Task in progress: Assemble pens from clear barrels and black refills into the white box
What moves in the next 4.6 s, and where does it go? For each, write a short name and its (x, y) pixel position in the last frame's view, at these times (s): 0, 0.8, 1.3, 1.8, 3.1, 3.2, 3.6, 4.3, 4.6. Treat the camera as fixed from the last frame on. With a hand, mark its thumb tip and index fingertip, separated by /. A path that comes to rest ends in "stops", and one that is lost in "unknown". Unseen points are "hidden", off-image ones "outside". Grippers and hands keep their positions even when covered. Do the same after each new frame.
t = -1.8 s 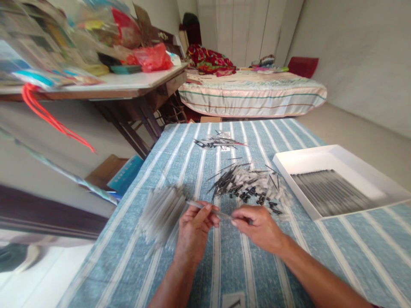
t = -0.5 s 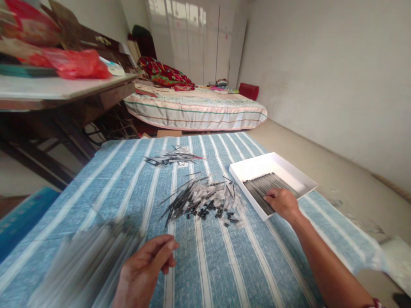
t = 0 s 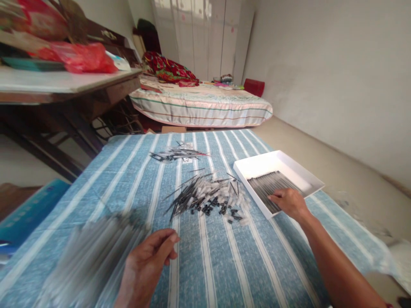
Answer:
clear pen barrel: hidden hidden hidden hidden (174, 247) (174, 247) (166, 249) (157, 251) (160, 251)
black pen refill: hidden hidden hidden hidden hidden hidden (197, 229) (193, 271) (191, 267)
left hand: (179, 236)/(178, 235) (147, 243)/(150, 240) (144, 254)/(145, 259) (154, 251)/(156, 260) (182, 248)/(185, 245) (181, 248)/(185, 245) (172, 240)/(171, 237) (146, 237)/(140, 237) (151, 236)/(143, 237)
right hand: (270, 195)/(276, 204) (234, 217)/(235, 225) (231, 220)/(232, 224) (230, 220)/(230, 224) (213, 211)/(212, 213) (210, 213)/(209, 213) (202, 235)/(202, 239) (204, 280)/(205, 286) (201, 275)/(202, 282)

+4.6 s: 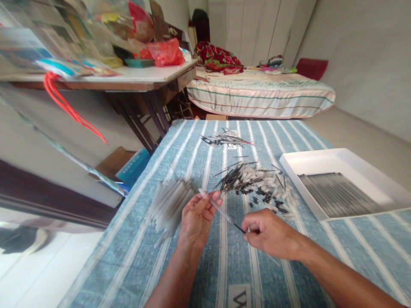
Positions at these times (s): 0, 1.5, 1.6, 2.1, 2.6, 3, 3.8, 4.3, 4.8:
clear pen barrel: (217, 208) (229, 212) (235, 217) (227, 205) (232, 206) (233, 209) (238, 213) stops
small black end plug: hidden hidden hidden hidden hidden (264, 198) (247, 204) (244, 206) (244, 207)
left hand: (210, 195)/(206, 194) (220, 199)/(215, 191) (233, 213)/(229, 197) (231, 210)/(231, 191) (235, 209)/(238, 199) (236, 212)/(240, 201) (242, 218)/(245, 207) (241, 217)/(244, 209) (242, 218)/(245, 212)
right hand: (249, 237)/(250, 242) (245, 205)/(242, 206) (243, 211)/(241, 215) (282, 185)/(281, 189) (272, 197)/(269, 199) (269, 201)/(269, 203) (250, 204)/(247, 207) (248, 205)/(246, 209) (246, 208)/(243, 212)

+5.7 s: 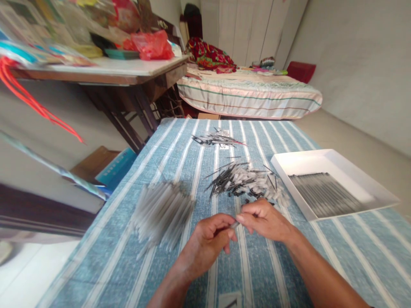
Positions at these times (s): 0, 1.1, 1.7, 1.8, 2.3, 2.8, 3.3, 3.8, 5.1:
clear pen barrel: (230, 228) (228, 228) (230, 227) (229, 224) (232, 222) (227, 216) (218, 225) (220, 227) (216, 216)
small black end plug: hidden (235, 224) hidden hidden hidden (231, 206) (221, 199) (208, 198) (189, 203)
left hand: (234, 234)/(239, 232) (234, 234)/(239, 234) (235, 231)/(237, 233) (233, 229)/(236, 228) (235, 228)/(235, 233) (233, 222)/(229, 230) (229, 216)/(224, 225) (223, 211)/(221, 217) (212, 206)/(208, 208)
right hand: (238, 220)/(248, 230) (238, 220)/(242, 227) (238, 220)/(248, 233) (237, 216)/(248, 231) (239, 213)/(251, 229) (280, 185)/(281, 192) (280, 199)/(279, 203) (275, 203)/(274, 206) (238, 231)/(239, 231)

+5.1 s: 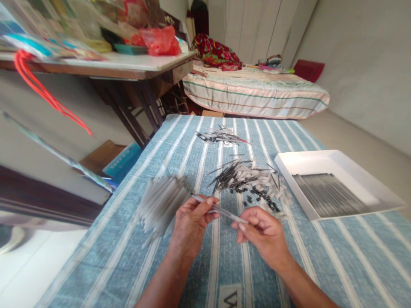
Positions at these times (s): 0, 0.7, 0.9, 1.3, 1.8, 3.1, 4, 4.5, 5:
clear pen barrel: (218, 210) (219, 205) (225, 206) (265, 192) (312, 193) hidden hidden hidden hidden
clear pen barrel: hidden hidden hidden hidden hidden hidden (209, 199) (221, 205) (224, 208)
left hand: (215, 200)/(212, 202) (219, 200)/(215, 203) (222, 201)/(220, 203) (239, 209)/(234, 200) (228, 205)/(225, 199) (193, 202)/(194, 202) (209, 201)/(209, 206) (226, 205)/(225, 202) (230, 209)/(229, 207)
right hand: (240, 225)/(241, 225) (241, 217)/(242, 220) (240, 216)/(240, 220) (276, 201)/(273, 207) (320, 193)/(321, 202) (324, 194)/(323, 195) (283, 202)/(282, 207) (278, 199)/(277, 203) (275, 179)/(274, 177)

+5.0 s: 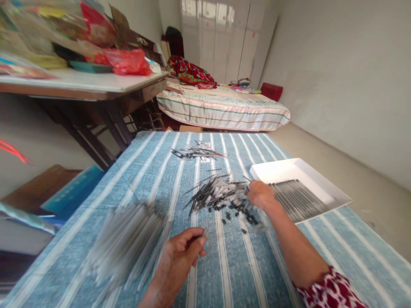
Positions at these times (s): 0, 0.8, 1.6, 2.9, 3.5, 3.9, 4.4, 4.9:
clear pen barrel: (202, 235) (207, 244) (209, 242) (207, 241) (217, 248) (215, 252) (215, 256) (214, 258)
black pen refill: (248, 181) (247, 210) (222, 225) hidden hidden hidden hidden hidden
small black end plug: hidden hidden hidden (250, 218) (225, 242) (222, 247) (221, 251) hidden
left hand: (207, 236)/(207, 232) (215, 244)/(214, 240) (214, 247)/(215, 245) (209, 246)/(212, 234) (216, 252)/(222, 243) (217, 255)/(223, 248) (218, 260)/(222, 255) (218, 263)/(223, 264)
right hand: (252, 193)/(252, 191) (240, 219)/(241, 221) (217, 231)/(219, 235) (255, 222)/(253, 225) (230, 246)/(229, 252) (227, 245)/(228, 262) (225, 250)/(226, 268) (223, 255)/(224, 271)

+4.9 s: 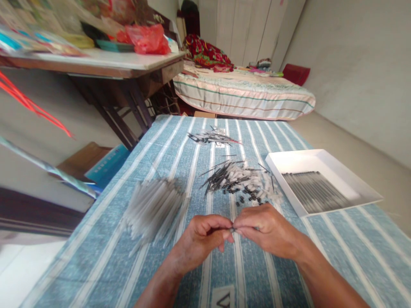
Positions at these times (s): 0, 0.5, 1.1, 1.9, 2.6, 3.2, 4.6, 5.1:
clear pen barrel: (229, 230) (226, 228) (223, 226) (226, 228) (226, 223) (227, 221) (206, 208) (214, 212)
small black end plug: hidden hidden (232, 223) hidden hidden hidden (194, 189) (187, 195)
clear pen cap: hidden hidden hidden hidden hidden hidden (270, 207) (243, 229)
left hand: (233, 234)/(238, 236) (231, 233)/(232, 234) (230, 231)/(231, 233) (231, 233)/(230, 235) (229, 229)/(232, 224) (228, 225)/(225, 233) (212, 204)/(209, 203) (210, 205)/(207, 204)
right hand: (238, 228)/(238, 242) (234, 226)/(238, 236) (233, 227)/(240, 235) (233, 229)/(240, 238) (234, 214)/(242, 231) (241, 204)/(245, 221) (274, 210)/(275, 215) (248, 234)/(253, 239)

